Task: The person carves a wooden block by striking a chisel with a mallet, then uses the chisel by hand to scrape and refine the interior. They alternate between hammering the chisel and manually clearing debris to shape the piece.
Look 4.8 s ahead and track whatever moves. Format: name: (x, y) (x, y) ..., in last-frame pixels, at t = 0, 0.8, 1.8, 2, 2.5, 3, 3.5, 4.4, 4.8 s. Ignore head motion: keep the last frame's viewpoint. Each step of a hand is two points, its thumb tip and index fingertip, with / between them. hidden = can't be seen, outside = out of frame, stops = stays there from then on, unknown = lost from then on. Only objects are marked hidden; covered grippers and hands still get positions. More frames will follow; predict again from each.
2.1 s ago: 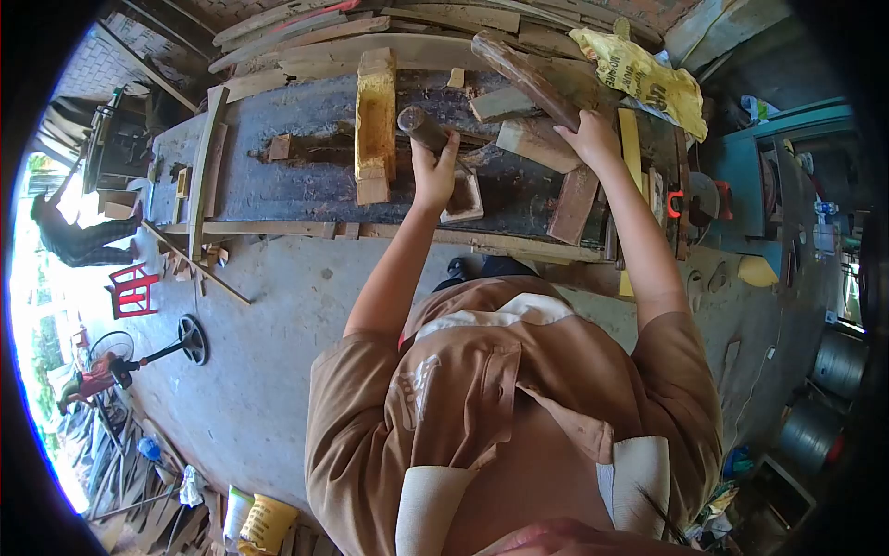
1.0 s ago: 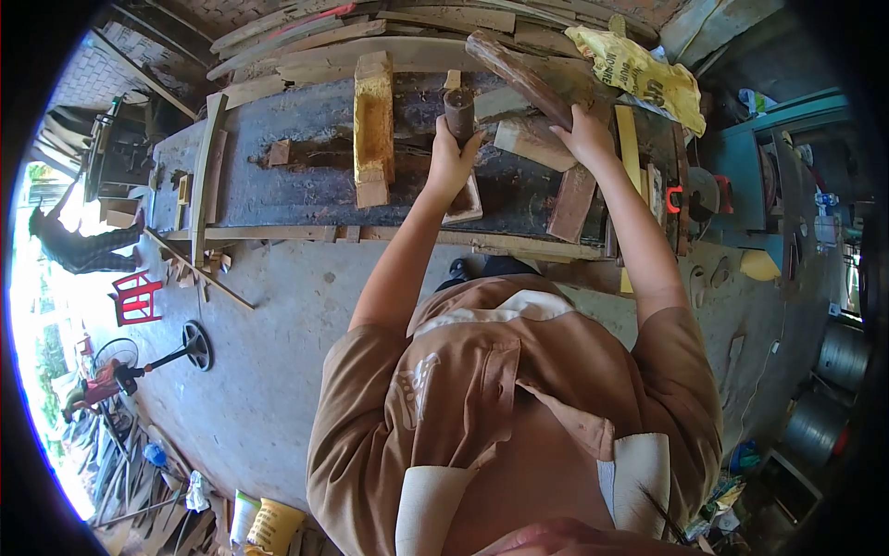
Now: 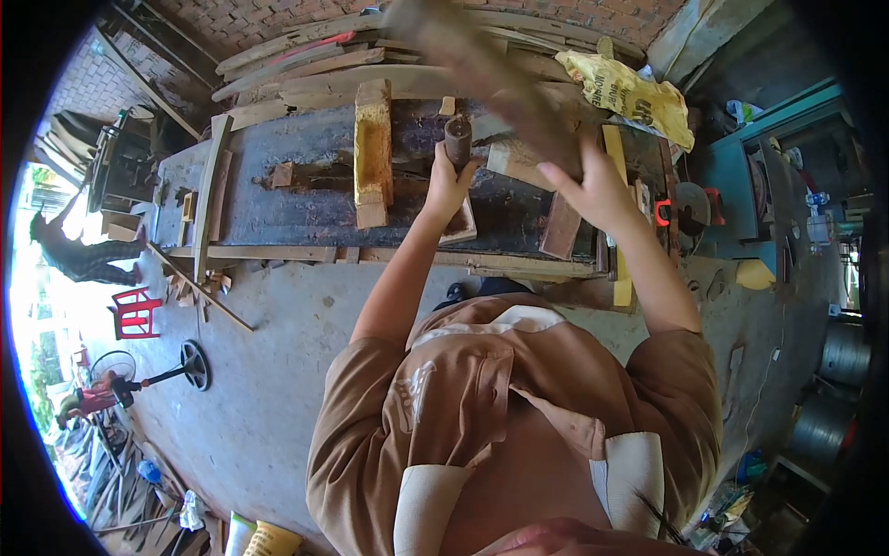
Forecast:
chisel with dark wooden handle: (458, 150) (475, 151) (475, 152) (476, 154) (477, 154) (466, 153) (470, 154) (479, 158) (472, 156)
long dark wooden club mallet: (500, 86) (534, 84) (519, 108) (540, 97) (565, 99) (537, 110) (510, 131) (532, 109) (526, 115)
left hand: (476, 161)/(456, 147) (489, 165)/(469, 144) stops
right hand: (543, 164)/(567, 143) (556, 166)/(574, 144) (562, 179)/(580, 161) (567, 179)/(586, 164) (573, 169)/(591, 151) (559, 182)/(576, 176) (546, 188)/(567, 175) (557, 188)/(577, 180) (554, 196)/(574, 181)

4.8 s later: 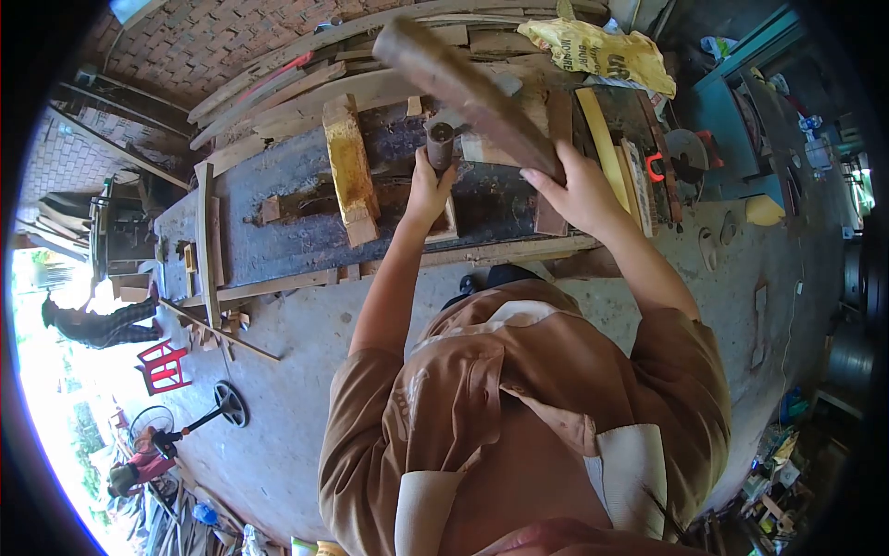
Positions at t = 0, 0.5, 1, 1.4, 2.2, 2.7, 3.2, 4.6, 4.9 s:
chisel with dark wooden handle: (440, 154) (434, 156) (435, 156) (433, 148) (440, 169) (456, 154) (458, 150) (444, 152) (428, 151)
long dark wooden club mallet: (479, 103) (496, 87) (489, 90) (494, 99) stops
left hand: (454, 166)/(435, 148) (453, 166)/(432, 151) (451, 166)/(432, 149) (453, 166)/(432, 146) (452, 236)/(413, 191) (459, 226)/(413, 195) (460, 225)/(412, 195) unknown
right hand: (525, 181)/(545, 160) (517, 123)/(539, 111) (509, 120)/(525, 98) (429, 167)/(419, 111) (432, 161)/(449, 138) (462, 139)/(479, 115) (463, 134)/(485, 114) (442, 130)/(464, 106) (415, 137)/(435, 109)

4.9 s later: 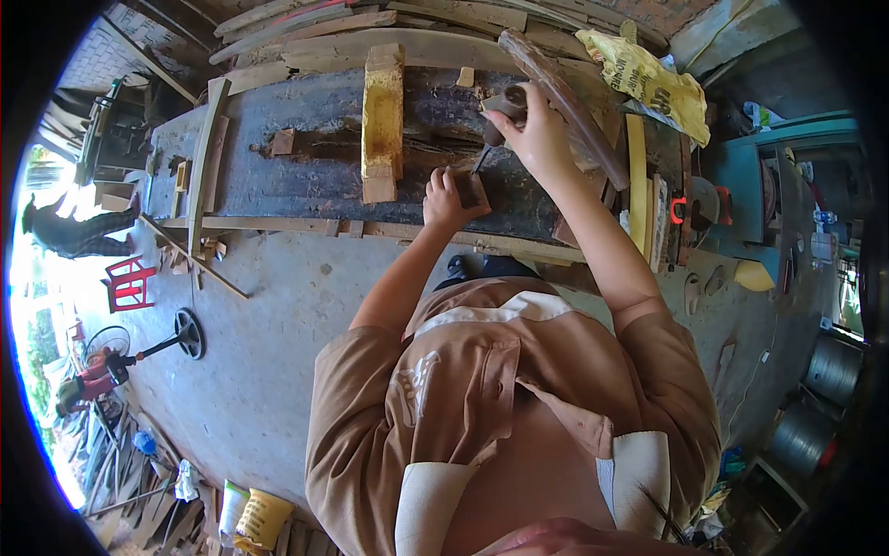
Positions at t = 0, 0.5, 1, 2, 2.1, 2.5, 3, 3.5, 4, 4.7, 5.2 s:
chisel with dark wooden handle: (496, 132) (473, 128) (504, 124) (507, 132) (507, 133) (498, 126) (498, 125) (505, 125) (514, 137) (480, 123) (480, 130)
long dark wooden club mallet: (568, 101) (568, 101) (568, 101) (568, 101) (568, 101) (568, 101) (557, 90) (611, 75) (593, 81) (565, 80) (551, 90)
right hand: (487, 113)/(516, 93) (459, 119)/(471, 83) (502, 94)/(528, 77) (512, 107)/(540, 92) (510, 109)/(537, 92) (486, 127)/(515, 101) (559, 115)/(587, 101) (610, 128)/(617, 122) (602, 151)/(611, 131) (588, 160)/(598, 140) (583, 171)/(593, 140)

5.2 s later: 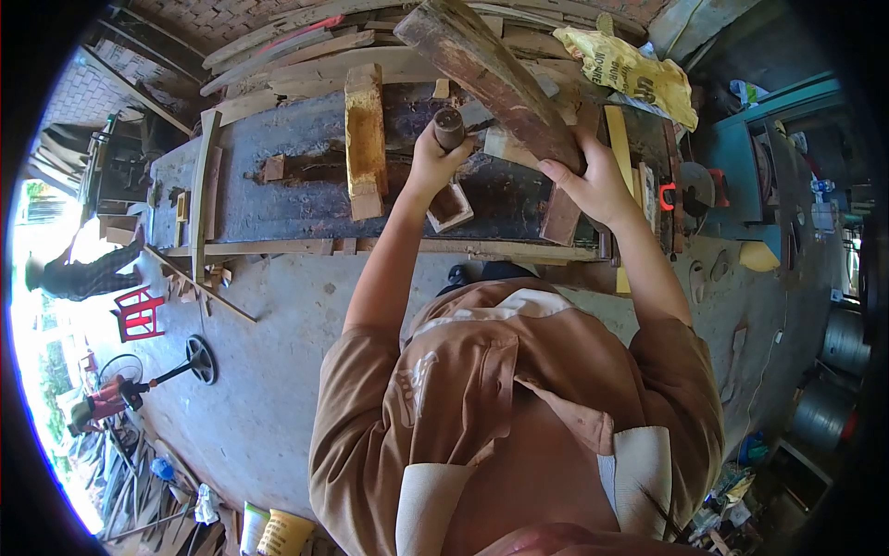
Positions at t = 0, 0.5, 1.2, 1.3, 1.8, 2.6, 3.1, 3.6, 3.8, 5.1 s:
chisel with dark wooden handle: (449, 139) (430, 142) (417, 144) (417, 143) (435, 137) (458, 145) (459, 147) (458, 149) (463, 146) (467, 143)
long dark wooden club mallet: (503, 90) (494, 86) (489, 85) (486, 85) (515, 72) (480, 112) (482, 123) (505, 102) (504, 89) (540, 67)
left hand: (471, 140)/(462, 130) (452, 143)/(445, 138) (440, 148)/(438, 141) (442, 146)/(439, 142) (455, 144)/(453, 140) (476, 152)/(471, 144) (479, 155)/(477, 144) (478, 161)/(475, 148) (483, 160)/(479, 146) (484, 153)/(478, 147)
right hand: (541, 164)/(553, 133) (533, 162)/(545, 130) (530, 158)/(542, 133) (528, 160)/(541, 138) (538, 141)/(548, 119) (527, 164)/(542, 141) (525, 178)/(546, 159) (538, 165)/(555, 152) (536, 161)/(550, 148) (551, 103)/(572, 103)

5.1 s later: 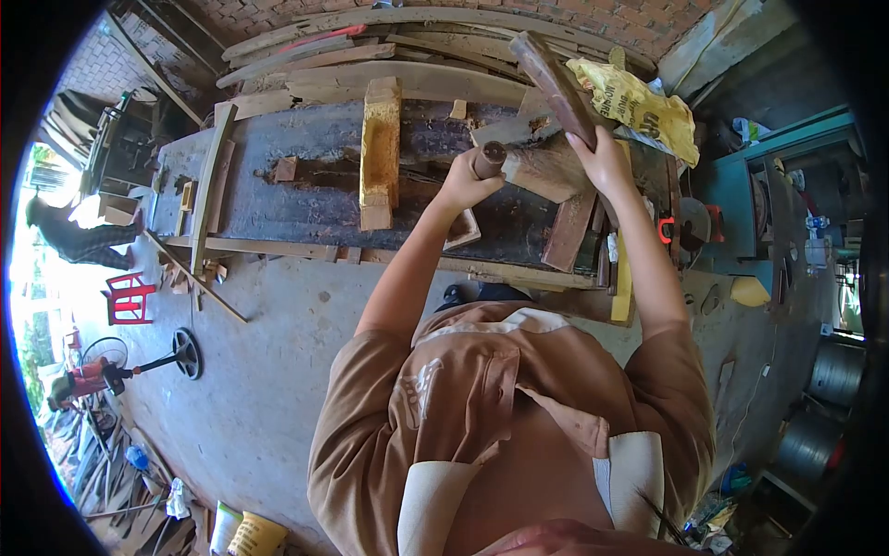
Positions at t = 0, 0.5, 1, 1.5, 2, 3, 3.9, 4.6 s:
chisel with dark wooden handle: (485, 165) (484, 168) (482, 167) (501, 176) (496, 204) (465, 178) (489, 165) (473, 178)
long dark wooden club mallet: (564, 100) (534, 114) (519, 121) stops
left hand: (501, 177)/(495, 170) (501, 178)/(497, 171) (499, 183)/(499, 167) (465, 245)/(449, 193) (467, 246)/(451, 194) (459, 250)/(457, 194) stops
right hand: (568, 135)/(586, 135) (547, 144)/(570, 139) (494, 150)/(503, 104) (513, 163)/(518, 144) (520, 215)/(515, 198) (477, 183)/(468, 173) (501, 142)/(507, 133) (483, 190)/(479, 181)

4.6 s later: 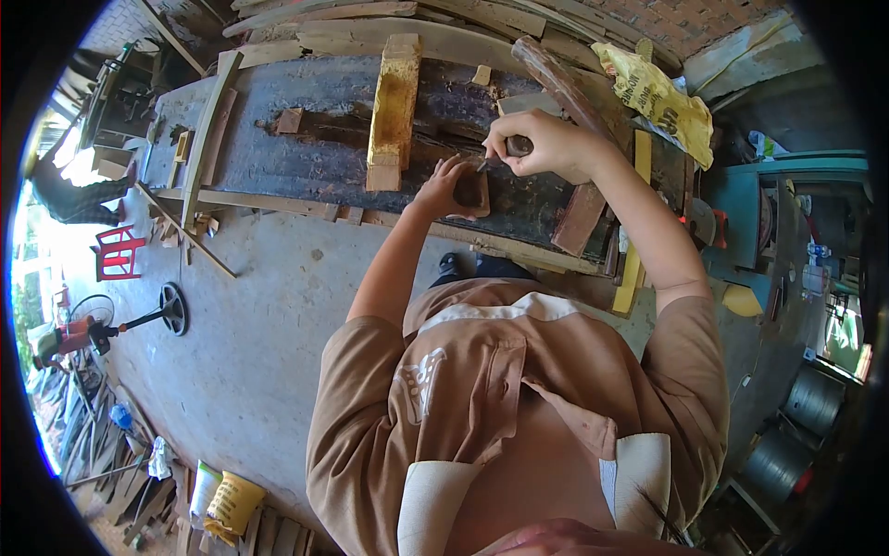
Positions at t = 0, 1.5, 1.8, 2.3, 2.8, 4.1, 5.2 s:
chisel with dark wooden handle: (504, 149) (495, 132) (503, 131) stops
long dark wooden club mallet: (575, 104) (572, 100) (564, 73) (564, 71) (628, 89) (602, 100) (571, 108)
left hand: (470, 220)/(468, 162) (516, 144)/(509, 130) (523, 142)/(516, 128) (523, 144)/(520, 131) stops
right hand: (513, 163)/(511, 153) (584, 143)/(608, 140) (590, 138)/(610, 129) (596, 167)/(620, 150) (607, 182)/(624, 164) (598, 199)/(607, 179) (597, 208)/(611, 192)

